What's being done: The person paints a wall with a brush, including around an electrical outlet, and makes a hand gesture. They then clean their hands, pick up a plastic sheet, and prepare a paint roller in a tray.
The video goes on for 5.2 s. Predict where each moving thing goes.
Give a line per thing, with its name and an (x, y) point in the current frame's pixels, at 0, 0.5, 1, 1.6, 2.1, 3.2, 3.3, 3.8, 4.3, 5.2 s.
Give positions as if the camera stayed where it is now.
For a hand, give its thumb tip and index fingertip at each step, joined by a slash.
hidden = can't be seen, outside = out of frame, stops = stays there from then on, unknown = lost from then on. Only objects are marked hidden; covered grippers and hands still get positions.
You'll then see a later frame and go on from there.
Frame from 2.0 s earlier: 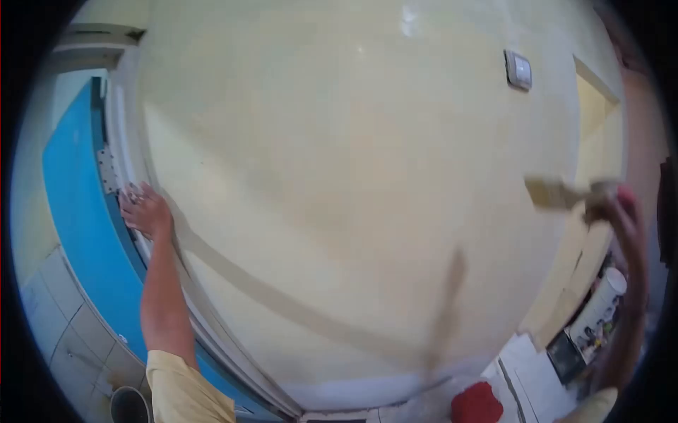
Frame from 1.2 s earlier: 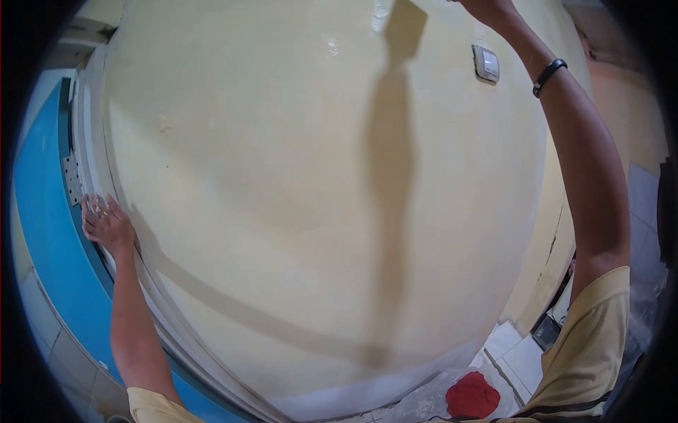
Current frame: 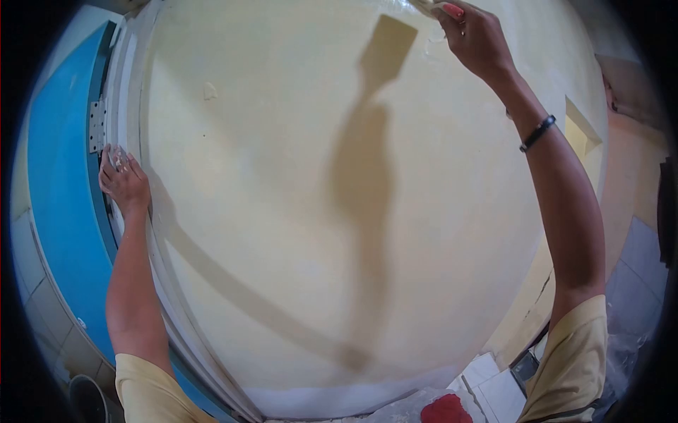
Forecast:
paintbrush with red-tipped handle: (429, 6) (388, 39) (385, 37) (432, 20) (426, 31) (528, 51) (522, 60) (498, 54) (490, 61) (502, 57)
right hand: (436, 15)/(441, 14) (400, 51)/(403, 47) (395, 49)/(399, 50) (465, 24)/(458, 29) (458, 33)/(448, 38) (546, 49)/(543, 54) (542, 56)/(540, 61) (524, 60)/(518, 63) (512, 63)/(509, 68) (522, 51)/(522, 59)

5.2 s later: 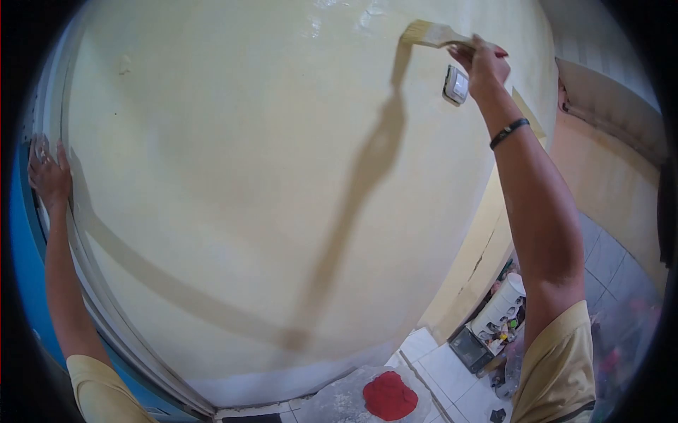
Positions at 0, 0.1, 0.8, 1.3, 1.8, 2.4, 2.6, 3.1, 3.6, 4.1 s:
paintbrush with red-tipped handle: (449, 38) (467, 42) (426, 61) (429, 65) (449, 62) (477, 47) (469, 47) (450, 56) (453, 53) (455, 49)
right hand: (474, 35)/(472, 43) (490, 42)/(485, 49) (428, 76)/(435, 66) (433, 76)/(436, 68) (458, 61)/(451, 58) (504, 48)/(495, 48) (499, 53)/(491, 54) (472, 56)/(468, 60) (474, 41)/(471, 49) (476, 41)/(474, 49)

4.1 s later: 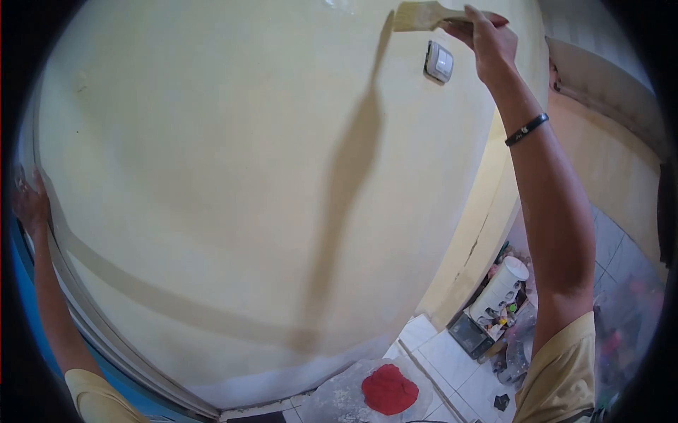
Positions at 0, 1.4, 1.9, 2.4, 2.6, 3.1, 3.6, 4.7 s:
paintbrush with red-tipped handle: (443, 16) (471, 5) outside outside outside hidden hidden outside
right hand: (468, 6)/(465, 15) (484, 0)/outside (396, 2)/outside outside outside outside outside outside

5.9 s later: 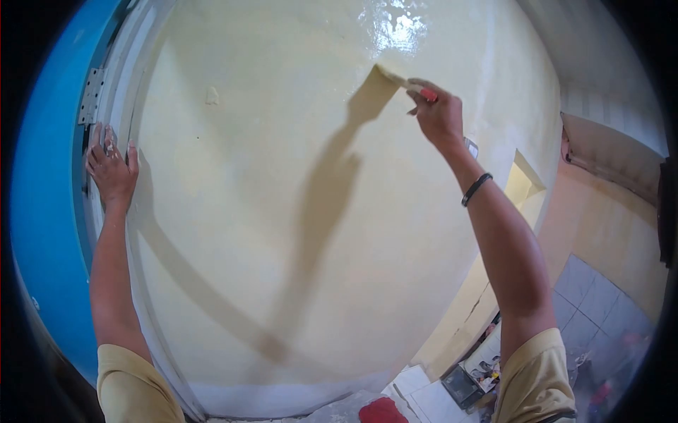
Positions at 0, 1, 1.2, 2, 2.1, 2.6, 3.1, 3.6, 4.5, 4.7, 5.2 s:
paintbrush with red-tipped handle: (403, 81) (445, 96) (452, 91) (389, 144) (401, 139) (463, 127) (488, 125) (431, 147) (434, 133) (462, 125) (489, 120)
right hand: (411, 91)/(410, 83) (457, 94)/(456, 90) (460, 99)/(458, 85) (406, 138)/(399, 139) (421, 133)/(414, 134) (481, 124)/(477, 126) (494, 132)/(497, 123) (432, 158)/(435, 147) (455, 128)/(451, 131) (480, 119)/(476, 122) (494, 128)/(497, 114)

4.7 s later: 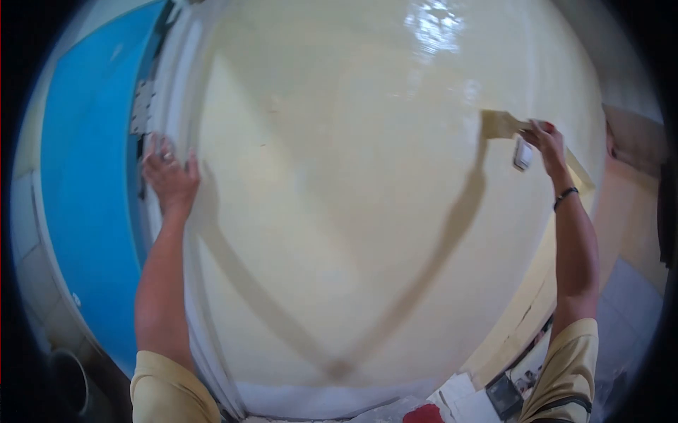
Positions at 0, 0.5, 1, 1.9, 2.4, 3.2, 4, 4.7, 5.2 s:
paintbrush with red-tipped handle: (516, 126) (539, 119) (478, 141) (490, 121) (549, 119) (461, 124) (507, 125) (526, 105) (419, 113)
left hand: (188, 152)/(165, 137) (188, 154)/(163, 136) (185, 152)/(165, 135) (184, 151)/(164, 136) (186, 152)/(165, 137) (400, 222)/(448, 179) (394, 226)/(450, 187) (355, 238)/(415, 205) (438, 236)/(507, 213)
right hand: (531, 119)/(528, 122) (545, 127)/(546, 112) (475, 152)/(476, 142) (511, 116)/(505, 118) (552, 123)/(555, 114) (478, 138)/(472, 121) (525, 121)/(521, 123) (532, 111)/(532, 99) (439, 106)/(432, 109)

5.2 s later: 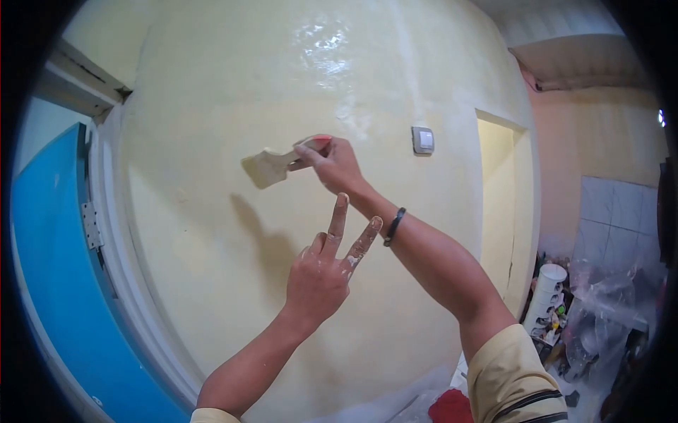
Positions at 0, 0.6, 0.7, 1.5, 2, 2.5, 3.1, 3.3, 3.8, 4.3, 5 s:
paintbrush with red-tipped handle: (285, 161) (380, 113) (419, 99) (366, 145) (332, 196) (436, 114) (413, 122) (398, 179) (391, 248) (401, 104) (379, 172)
left hand: (328, 261)/(377, 220) (270, 279)/(300, 239) (244, 299)/(266, 259) (294, 276)/(334, 233) (355, 263)/(403, 230) (239, 308)/(264, 262) (235, 311)/(258, 266) (286, 279)/(331, 240) (381, 261)/(438, 237) (246, 311)/(276, 266) (136, 262)/(123, 238)
right hand: (298, 148)/(297, 151) (395, 106)/(397, 107) (425, 94)/(427, 92) (389, 148)/(376, 139) (347, 185)/(343, 187) (447, 106)/(447, 107) (425, 131)/(422, 122) (414, 186)/(406, 179) (401, 242)/(397, 240) (417, 103)/(408, 95) (390, 185)/(386, 173)

